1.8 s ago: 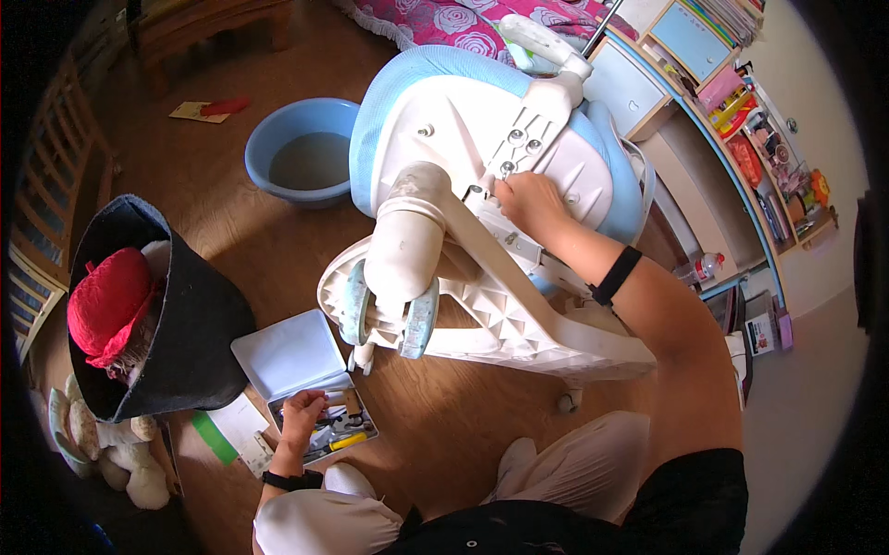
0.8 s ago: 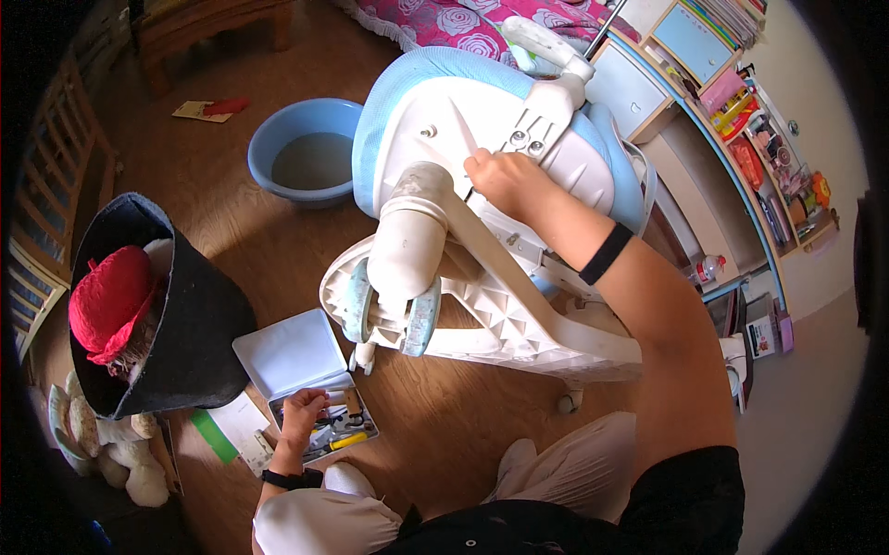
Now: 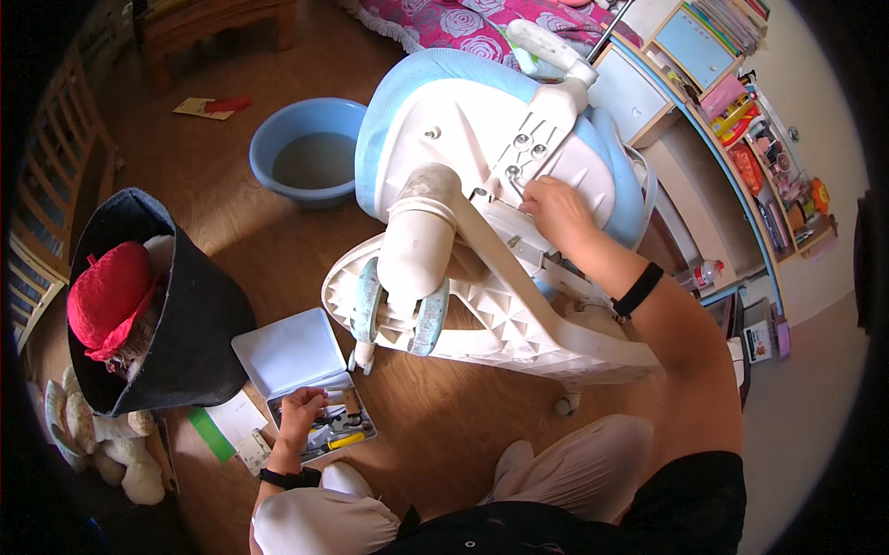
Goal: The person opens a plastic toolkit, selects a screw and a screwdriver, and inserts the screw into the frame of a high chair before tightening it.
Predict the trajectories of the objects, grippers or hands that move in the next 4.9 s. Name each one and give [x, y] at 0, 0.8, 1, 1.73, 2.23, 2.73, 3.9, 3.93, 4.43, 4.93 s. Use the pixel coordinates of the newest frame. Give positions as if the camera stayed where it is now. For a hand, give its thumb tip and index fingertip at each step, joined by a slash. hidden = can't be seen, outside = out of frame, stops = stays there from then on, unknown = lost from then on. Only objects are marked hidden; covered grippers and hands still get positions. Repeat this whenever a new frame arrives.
small metal hex key: [520, 190] [498, 184] [496, 185] [494, 165] [486, 151] [528, 187] [531, 193] [531, 193] [536, 192] [519, 182]
right hand: [527, 203]/[534, 201] [503, 176]/[504, 196] [504, 174]/[499, 192] [508, 182]/[510, 185] [496, 162]/[499, 158] [542, 190]/[546, 189] [544, 192]/[542, 188] [544, 192]/[542, 188] [535, 195]/[546, 195] [533, 186]/[536, 193]

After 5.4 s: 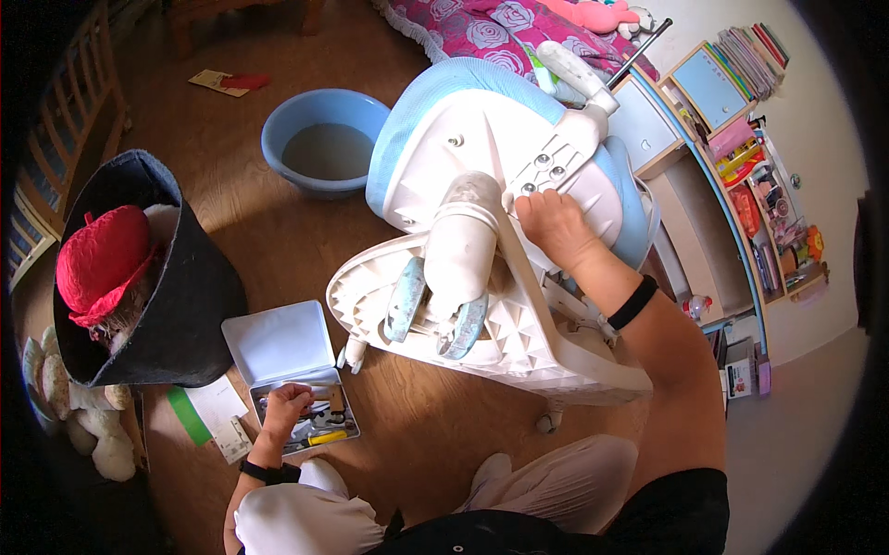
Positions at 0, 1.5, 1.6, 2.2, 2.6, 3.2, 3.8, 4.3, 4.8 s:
left hand: [307, 395]/[311, 392] [309, 393]/[312, 390] [309, 393]/[311, 391] [309, 394]/[311, 391] [309, 393]/[313, 391] [308, 392]/[313, 390] [300, 363]/[305, 352] [414, 291]/[403, 242] [411, 289]/[391, 269]
right hand: [531, 213]/[531, 215] [530, 224]/[521, 205] [533, 226]/[524, 211] [536, 225]/[532, 220] [525, 226]/[513, 223] [521, 234]/[521, 231] [527, 221]/[514, 217] [513, 220]/[513, 215] [507, 226]/[508, 214]

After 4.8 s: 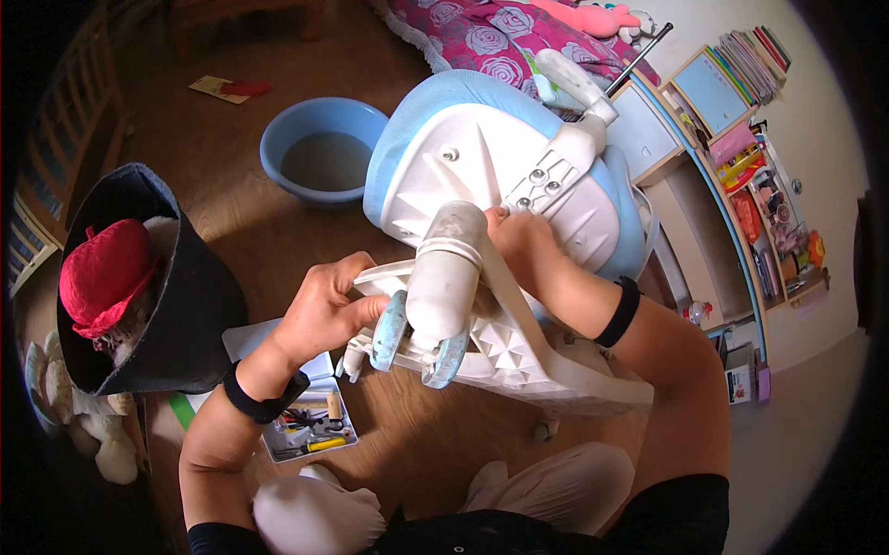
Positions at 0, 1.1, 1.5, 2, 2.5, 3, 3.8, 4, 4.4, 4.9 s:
right hand: [502, 240]/[503, 227] [512, 239]/[519, 247] [512, 235]/[509, 251] [517, 231]/[524, 227] [506, 237]/[491, 237] [554, 221]/[547, 218] [543, 211]/[536, 209] [543, 209]/[535, 210] [540, 216]/[538, 214] [534, 218]/[535, 218]

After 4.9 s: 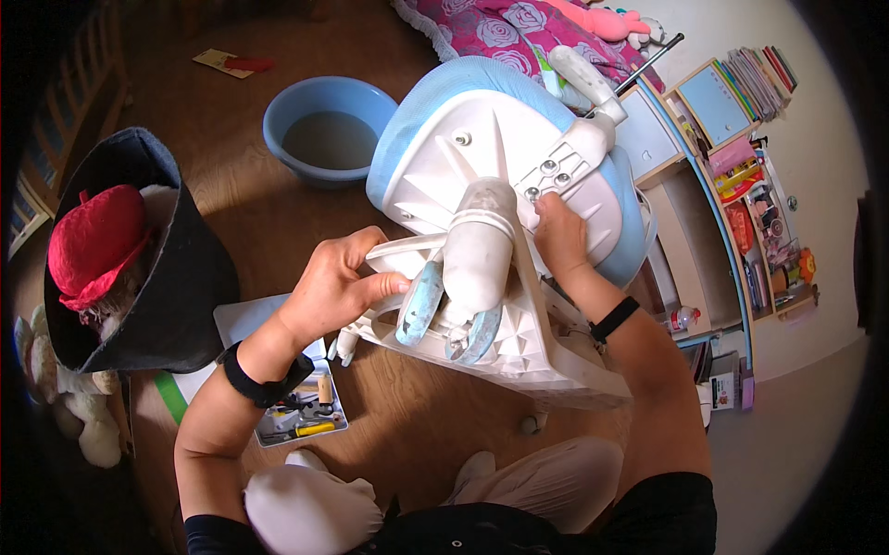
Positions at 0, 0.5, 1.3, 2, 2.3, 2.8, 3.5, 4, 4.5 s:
small metal hex key: [535, 205] [536, 207] [530, 206] [527, 207] [527, 205] [530, 207] [537, 207] [572, 193] [571, 192]
right hand: [539, 209]/[540, 210] [547, 212]/[543, 210] [534, 224]/[535, 229] [526, 218]/[532, 228] [528, 221]/[533, 225] [529, 222]/[528, 222] [548, 219]/[545, 219] [590, 201]/[589, 207] [583, 200]/[581, 202]

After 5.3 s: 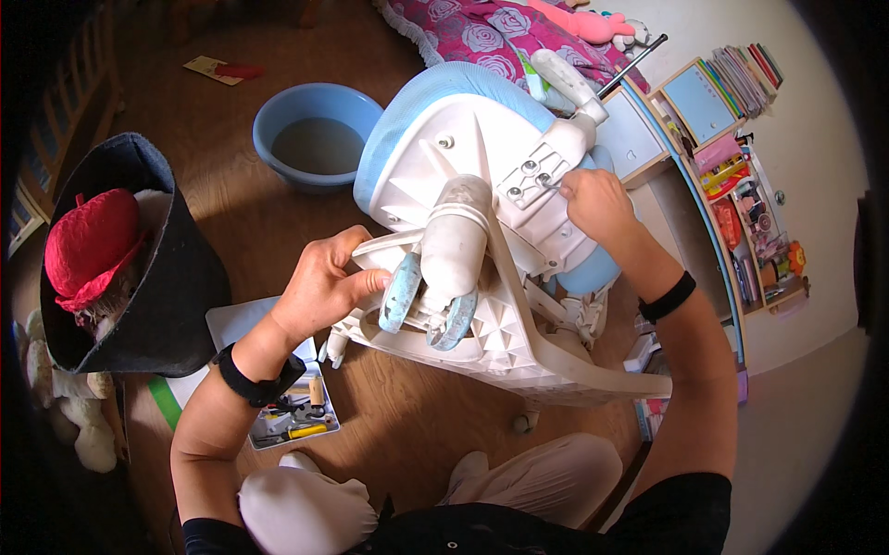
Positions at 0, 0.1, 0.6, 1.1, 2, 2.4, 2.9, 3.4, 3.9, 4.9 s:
right hand: [567, 189]/[571, 193] [567, 190]/[573, 194] [571, 195]/[572, 195] [558, 189]/[562, 190] [547, 196]/[540, 203] [543, 196]/[530, 203] [538, 186]/[537, 184] [544, 177]/[544, 177] [544, 181]/[548, 183] [558, 208]/[559, 209]

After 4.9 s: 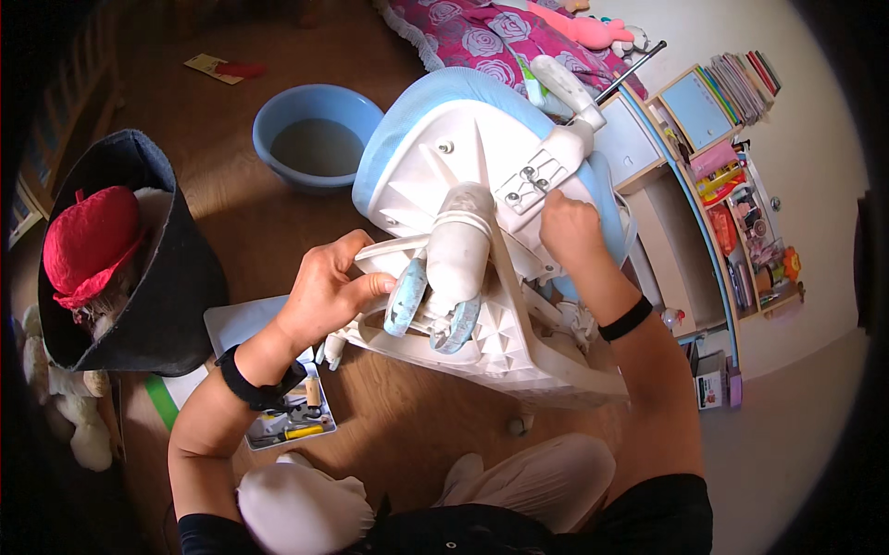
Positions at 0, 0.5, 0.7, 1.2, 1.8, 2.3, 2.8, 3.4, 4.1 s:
small metal hex key: [538, 186] [521, 184] [522, 187] [521, 184] [523, 182] [516, 187] [502, 180] [500, 177] [493, 178]
right hand: [554, 211]/[555, 212] [515, 201]/[520, 215] [509, 196]/[509, 221] [517, 192]/[520, 204] [520, 185]/[519, 203] [517, 177]/[501, 206] [517, 175]/[494, 185] [513, 173]/[493, 177] [506, 172]/[484, 179]

